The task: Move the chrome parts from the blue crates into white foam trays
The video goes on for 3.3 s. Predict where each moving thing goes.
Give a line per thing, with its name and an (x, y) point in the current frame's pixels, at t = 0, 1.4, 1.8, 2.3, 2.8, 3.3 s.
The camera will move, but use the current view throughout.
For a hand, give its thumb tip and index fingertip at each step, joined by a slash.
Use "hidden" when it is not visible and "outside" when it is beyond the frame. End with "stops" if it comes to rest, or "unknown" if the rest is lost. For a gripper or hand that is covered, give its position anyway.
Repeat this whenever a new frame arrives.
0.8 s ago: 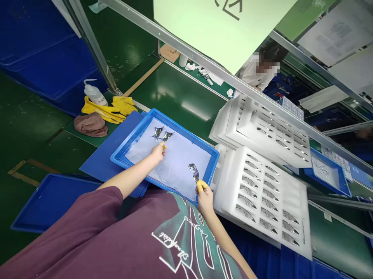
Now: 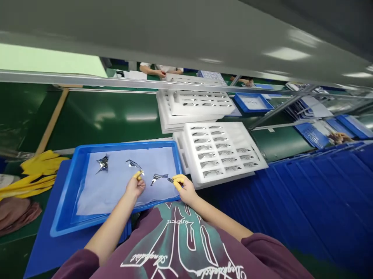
curved chrome part: (160, 179) (230, 143) (229, 145) (229, 145) (239, 143) (239, 143)
curved chrome part: (135, 166) (215, 156) (220, 154) (224, 153) (225, 151) (233, 132)
left hand: (141, 173)/(138, 175) (220, 164)/(215, 169) (225, 164)/(219, 168) (228, 162)/(222, 166) (230, 158)/(222, 163) (211, 159)/(206, 160)
right hand: (174, 182)/(173, 185) (238, 144)/(237, 145) stops

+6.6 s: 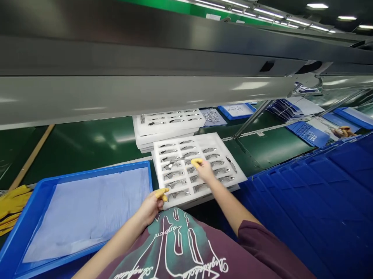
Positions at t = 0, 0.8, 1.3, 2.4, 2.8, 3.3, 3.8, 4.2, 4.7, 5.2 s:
curved chrome part: (180, 161) (208, 144) stops
white foam tray: (195, 167) (195, 167) (195, 167) (195, 167) (198, 167) (201, 167) (204, 166) stops
blue crate with liner: (85, 215) (85, 215) (85, 215) (85, 215) (85, 215) (85, 215) (97, 211) (105, 209) (101, 204) (95, 200)
left hand: (167, 190)/(167, 191) (161, 186)/(155, 183) (165, 185)/(160, 184) stops
right hand: (191, 162)/(191, 164) (212, 145)/(210, 144) (210, 145)/(209, 146) (205, 148)/(206, 140) (224, 159)/(224, 157) (229, 161)/(228, 160) (202, 158)/(200, 153) (182, 179)/(180, 177) (160, 217)/(158, 212) (155, 236)/(152, 231)

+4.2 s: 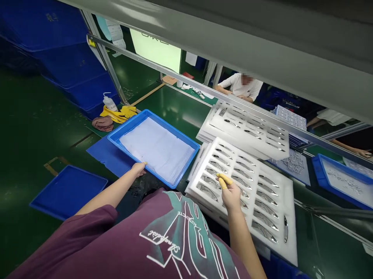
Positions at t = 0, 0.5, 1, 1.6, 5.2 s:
blue crate with liner: (154, 147) (152, 141) (152, 135) (133, 142) hidden
left hand: (147, 163)/(144, 163) (151, 161)/(150, 162) (151, 159)/(150, 158) (128, 174)/(126, 171) unknown
right hand: (219, 178)/(217, 175) (183, 184)/(183, 180) (171, 191)/(170, 186) (180, 197)/(182, 185) unknown

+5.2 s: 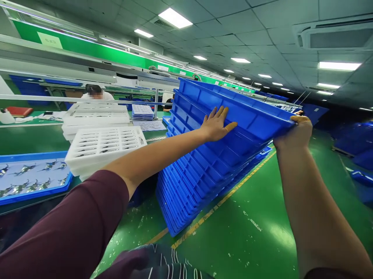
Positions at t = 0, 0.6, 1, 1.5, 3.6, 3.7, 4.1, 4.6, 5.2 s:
blue crate with liner: (233, 105) (234, 108) (241, 107) (241, 107) hidden hidden hidden hidden hidden
curved chrome part: hidden hidden hidden hidden (80, 187) (80, 187) (74, 182) (63, 166) (66, 159)
curved chrome part: hidden hidden hidden hidden hidden hidden hidden (39, 176) (58, 193)
left hand: (236, 124)/(230, 110) (251, 130)/(241, 109) (175, 175)/(178, 166) (104, 231)/(109, 228) (78, 186)/(76, 191) (80, 185)/(78, 188) (69, 182)/(71, 184) (59, 167)/(60, 174) (64, 186)/(64, 187)
right hand: (288, 119)/(295, 118) (283, 120)/(290, 121) (204, 200)/(204, 196) (124, 202)/(124, 202) (78, 162)/(81, 166) (78, 163)/(82, 167) (75, 164)/(80, 168) (63, 169)/(70, 172) (65, 163)/(71, 168)

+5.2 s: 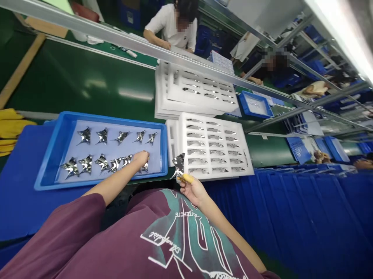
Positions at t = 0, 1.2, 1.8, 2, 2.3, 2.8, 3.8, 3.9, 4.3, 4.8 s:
curved chrome part: (179, 164) hidden (235, 132) (235, 133) (236, 133) (236, 134) (245, 137) stops
curved chrome part: (144, 166) (176, 147) (191, 154) (194, 157) (196, 159) (196, 160) (212, 154) (214, 150) (221, 121) (216, 123)
left hand: (148, 160)/(148, 161) (180, 153)/(174, 153) (191, 156)/(186, 158) (193, 157)/(187, 159) (195, 158)/(188, 160) (195, 158)/(187, 160) (209, 153)/(204, 154) (208, 153)/(203, 150) (176, 158)/(167, 154) (175, 161)/(168, 158)

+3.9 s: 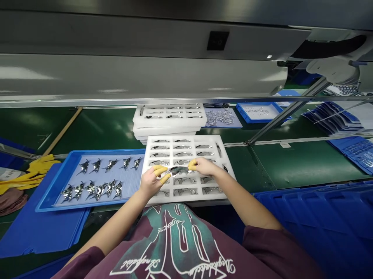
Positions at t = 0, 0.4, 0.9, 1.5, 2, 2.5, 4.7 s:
curved chrome part: (180, 170) (201, 138) (200, 140) (202, 141) (202, 140) (202, 141) hidden
left hand: (167, 174)/(165, 171) (148, 182)/(144, 178) (148, 185)/(144, 182) stops

